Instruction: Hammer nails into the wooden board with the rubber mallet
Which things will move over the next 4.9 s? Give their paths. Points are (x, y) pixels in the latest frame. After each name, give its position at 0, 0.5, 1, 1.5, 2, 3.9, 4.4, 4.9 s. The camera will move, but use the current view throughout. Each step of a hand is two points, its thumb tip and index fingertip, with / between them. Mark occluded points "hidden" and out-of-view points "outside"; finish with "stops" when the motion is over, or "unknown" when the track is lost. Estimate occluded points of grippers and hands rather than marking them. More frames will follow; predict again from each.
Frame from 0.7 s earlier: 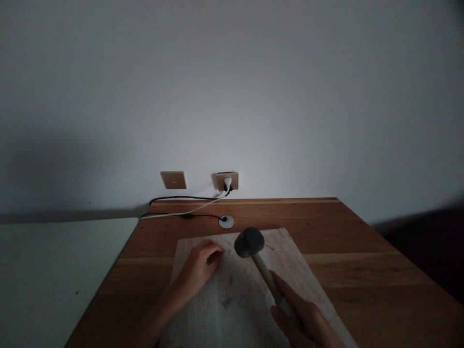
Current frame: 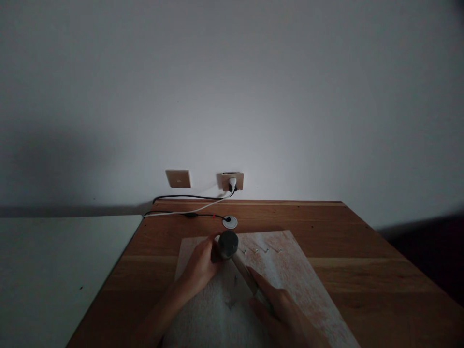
rubber mallet with wooden handle: (241, 266) (260, 245) (245, 262) (240, 268) (243, 267) hidden hidden hidden
left hand: (221, 258)/(224, 237) (223, 257)/(224, 236) (221, 257)/(224, 236) (219, 258)/(225, 238) (220, 258)/(226, 239) (206, 249)/(211, 250) (213, 253)/(220, 253) (214, 253)/(220, 246)
right hand: (252, 297)/(246, 269) (265, 283)/(263, 257) (256, 297)/(255, 269) (250, 298)/(247, 273) (254, 297)/(251, 270) unknown

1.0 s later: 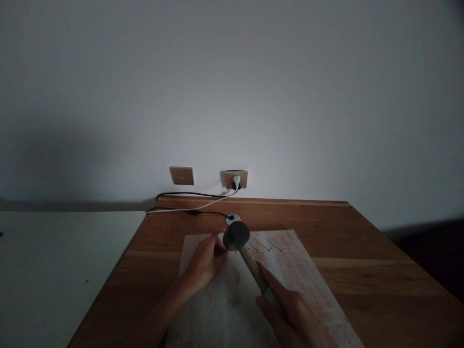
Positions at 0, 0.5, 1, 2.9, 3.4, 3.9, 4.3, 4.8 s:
rubber mallet with wooden handle: (249, 260) (244, 266) (247, 265) hidden hidden hidden (245, 257) (236, 261)
left hand: (224, 255)/(228, 234) (222, 256)/(229, 235) (223, 256)/(229, 236) (210, 246)/(215, 247) (216, 250)/(223, 251) (218, 250)/(224, 243) (217, 251)/(220, 253) (214, 253)/(221, 246)

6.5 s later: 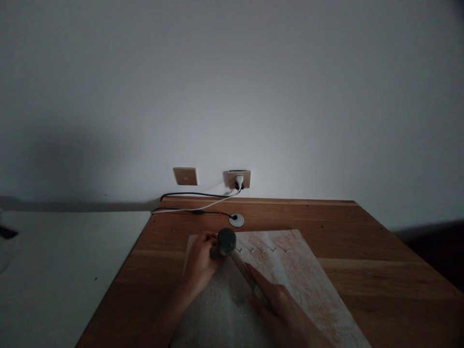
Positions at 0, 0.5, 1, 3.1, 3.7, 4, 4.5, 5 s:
rubber mallet with wooden handle: (239, 264) (243, 259) (241, 263) (274, 264) (266, 266) (266, 266) (245, 262) (230, 263)
left hand: (218, 255)/(224, 245) (220, 252)/(223, 250) (217, 255)/(224, 247) (206, 259)/(210, 261) (211, 251)/(211, 255) (210, 252)/(211, 256) (213, 254)/(213, 256) (206, 257)/(212, 257)
right hand: (248, 292)/(244, 266) (251, 287)/(248, 262) (250, 291)/(244, 264) (289, 303)/(283, 276) (280, 303)/(274, 275) (281, 304)/(274, 274) (255, 292)/(249, 266) (239, 294)/(237, 265)

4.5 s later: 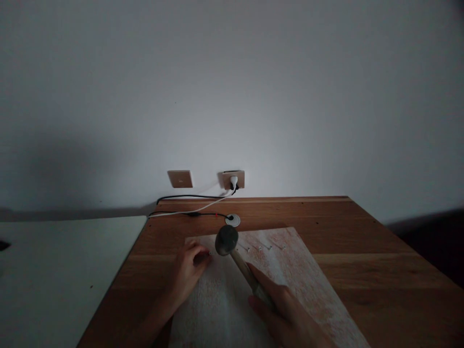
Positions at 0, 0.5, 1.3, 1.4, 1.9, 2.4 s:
rubber mallet with wooden handle: (240, 262) (227, 264) (228, 263) (226, 266) (227, 263) (230, 261)
right hand: (250, 292)/(245, 266) (235, 294)/(233, 266) (236, 294)/(236, 267) (234, 294)/(234, 268) (234, 293)/(235, 267) (239, 292)/(240, 265)

